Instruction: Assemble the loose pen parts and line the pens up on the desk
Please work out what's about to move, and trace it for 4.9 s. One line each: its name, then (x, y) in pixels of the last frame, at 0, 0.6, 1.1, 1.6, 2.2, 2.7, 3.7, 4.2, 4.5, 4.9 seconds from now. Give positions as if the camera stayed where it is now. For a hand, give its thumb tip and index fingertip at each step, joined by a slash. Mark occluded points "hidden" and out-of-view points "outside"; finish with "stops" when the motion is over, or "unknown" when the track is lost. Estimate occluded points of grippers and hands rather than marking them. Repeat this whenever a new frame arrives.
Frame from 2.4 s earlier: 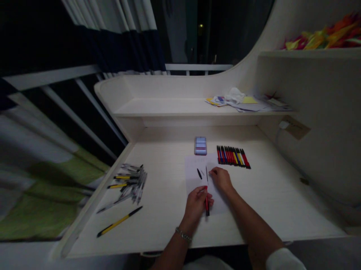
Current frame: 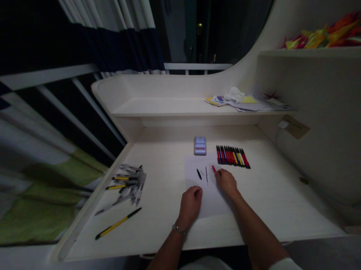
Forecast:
red pen barrel: (216, 173) (198, 191) (200, 193) (201, 193) (202, 192) (201, 192) (201, 193) (201, 193) (199, 193) (198, 192)
thin ink refill: (206, 175) (206, 175) (206, 175) (206, 175) (206, 175) (207, 174) (206, 176) (204, 179) (203, 180) (200, 182)
right hand: (216, 173)/(216, 175) (211, 175)/(209, 174) (212, 175)/(209, 177) (210, 176)/(207, 175) (205, 183)/(203, 183) (208, 171)/(209, 172) (206, 172)/(206, 173) (204, 179)/(204, 182) (203, 182)/(203, 184) (205, 173)/(204, 174)

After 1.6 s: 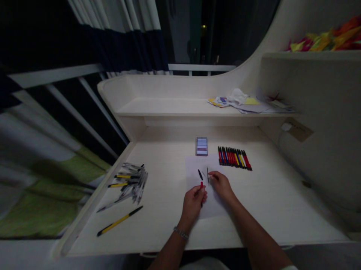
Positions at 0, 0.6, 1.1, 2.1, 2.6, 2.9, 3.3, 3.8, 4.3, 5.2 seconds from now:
thin ink refill: (208, 175) (208, 175) (208, 174) (207, 176) (205, 179) (204, 180) (201, 182) (204, 179) (205, 180) (199, 179)
right hand: (211, 177)/(208, 176) (206, 184)/(204, 184) (209, 172)/(210, 172) (207, 172)/(207, 173) (205, 179)/(205, 182) (205, 182)/(204, 184) (206, 174)/(205, 174) (208, 168)/(207, 167) (206, 171)/(205, 170) (202, 170)/(202, 167)

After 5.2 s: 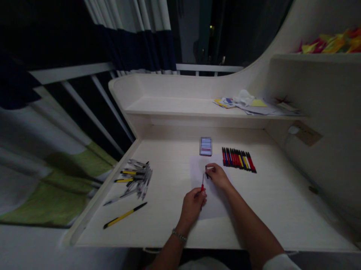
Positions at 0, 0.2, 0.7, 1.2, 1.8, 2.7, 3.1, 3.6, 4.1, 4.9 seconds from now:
red pen barrel: (201, 195) (205, 193) (205, 193) (205, 193) (207, 195) (208, 201) (209, 201) (206, 189) (222, 178) (234, 177)
black pen grip tip: (206, 173) (212, 164) (211, 165) (207, 177) (211, 183) (210, 183) (211, 183) (200, 176) (210, 181) (225, 186)
left hand: (207, 192)/(207, 191) (210, 193)/(210, 192) (210, 193)/(210, 192) (211, 192)/(211, 192) (214, 195)/(211, 196) (215, 194)/(214, 196) (215, 195)/(214, 197) (209, 187)/(208, 187) (215, 193)/(214, 188) (208, 194)/(210, 191)
right hand: (206, 170)/(206, 167) (213, 164)/(213, 159) (212, 164)/(213, 159) (208, 175)/(207, 171) (208, 177)/(211, 180) (211, 177)/(209, 180) (211, 178)/(208, 180) (213, 181)/(210, 181) (235, 172)/(228, 175) (242, 164)/(236, 168)

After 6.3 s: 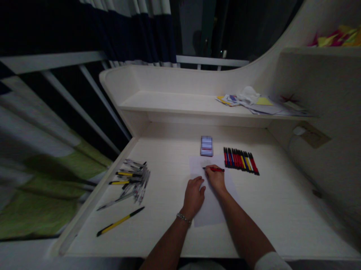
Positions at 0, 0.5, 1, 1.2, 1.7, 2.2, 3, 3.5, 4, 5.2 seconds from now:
red pen barrel: (216, 170) (220, 169) (240, 179) (240, 181) (231, 189) (248, 185) (261, 167) stops
black pen grip tip: (207, 168) (209, 167) (229, 188) (229, 191) (218, 188) (239, 174) (258, 158) stops
yellow pen barrel: (117, 224) (117, 224) (117, 224) (117, 224) (117, 224) (117, 224) (117, 224) (117, 224) (146, 209) (206, 191)
black pen grip tip: (137, 211) (137, 211) (137, 211) (137, 211) (137, 211) (137, 211) (137, 211) (138, 212) (156, 196) (208, 176)
left hand: (203, 187)/(206, 181) (203, 187)/(205, 181) (203, 188)/(206, 182) (204, 190)/(206, 183) (212, 185)/(210, 183) (226, 191)/(222, 183) (212, 200)/(213, 196) (137, 208)/(139, 204) (147, 209)/(148, 208) (202, 191)/(204, 193)
right hand: (207, 167)/(206, 170) (213, 162)/(210, 167) (251, 165)/(237, 173) (248, 167)/(239, 176) (234, 183)/(233, 183) (246, 187)/(243, 185) (260, 168)/(260, 167) (227, 189)/(225, 185) (223, 190)/(221, 186) (213, 181)/(216, 183)

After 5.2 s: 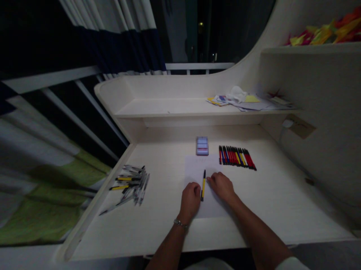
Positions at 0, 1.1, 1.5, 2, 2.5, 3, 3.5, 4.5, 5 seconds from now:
yellow pen barrel: (203, 188) (207, 193) (208, 204) (207, 203) (208, 203) (207, 203) (206, 203) (196, 211) (199, 207)
black pen grip tip: (204, 174) (207, 182) (208, 184) (207, 184) (208, 182) (208, 182) (206, 181) (199, 175) (200, 176)
left hand: (199, 189)/(201, 191) (210, 190)/(210, 193) (212, 192)/(213, 198) (212, 192)/(212, 192) (213, 193)/(213, 190) (212, 192)/(211, 188) (212, 192)/(210, 187) (201, 199)/(200, 195) (203, 195)/(202, 191)
right hand: (209, 178)/(212, 181) (205, 173)/(203, 178) (208, 175)/(203, 179) (207, 177)/(206, 179) (208, 175)/(205, 178) (208, 176)/(206, 178) (207, 176)/(205, 177) (199, 170)/(201, 169) (199, 177)/(199, 182)

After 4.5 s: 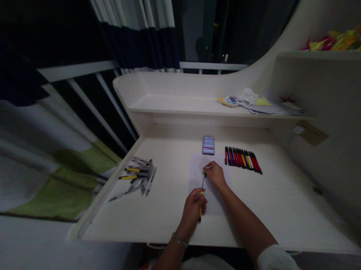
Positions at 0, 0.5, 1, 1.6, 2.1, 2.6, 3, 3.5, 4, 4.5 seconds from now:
yellow pen barrel: (201, 206) (203, 203) (204, 204) (207, 202) (207, 203) (209, 199) (211, 198) (211, 200) (210, 198) (212, 190)
thin ink refill: (203, 182) (204, 183) (206, 182) (208, 182) (214, 171) stops
small pen spring: hidden (204, 177) (210, 173) stops
left hand: (206, 196)/(205, 191) (208, 192)/(207, 188) (208, 195)/(208, 191) (212, 192)/(211, 189) (212, 192)/(210, 188) (212, 186)/(208, 183) (214, 184)/(209, 182) (214, 190)/(211, 186) (212, 188)/(209, 185) (214, 184)/(210, 178)
right hand: (204, 168)/(206, 167) (205, 174)/(204, 179) (211, 172)/(213, 175) (208, 181)/(208, 185) (214, 172)/(215, 174) (210, 181)/(208, 185) (211, 185)/(209, 188) (217, 173)/(218, 178) (217, 172)/(217, 174) (213, 190)/(213, 190)

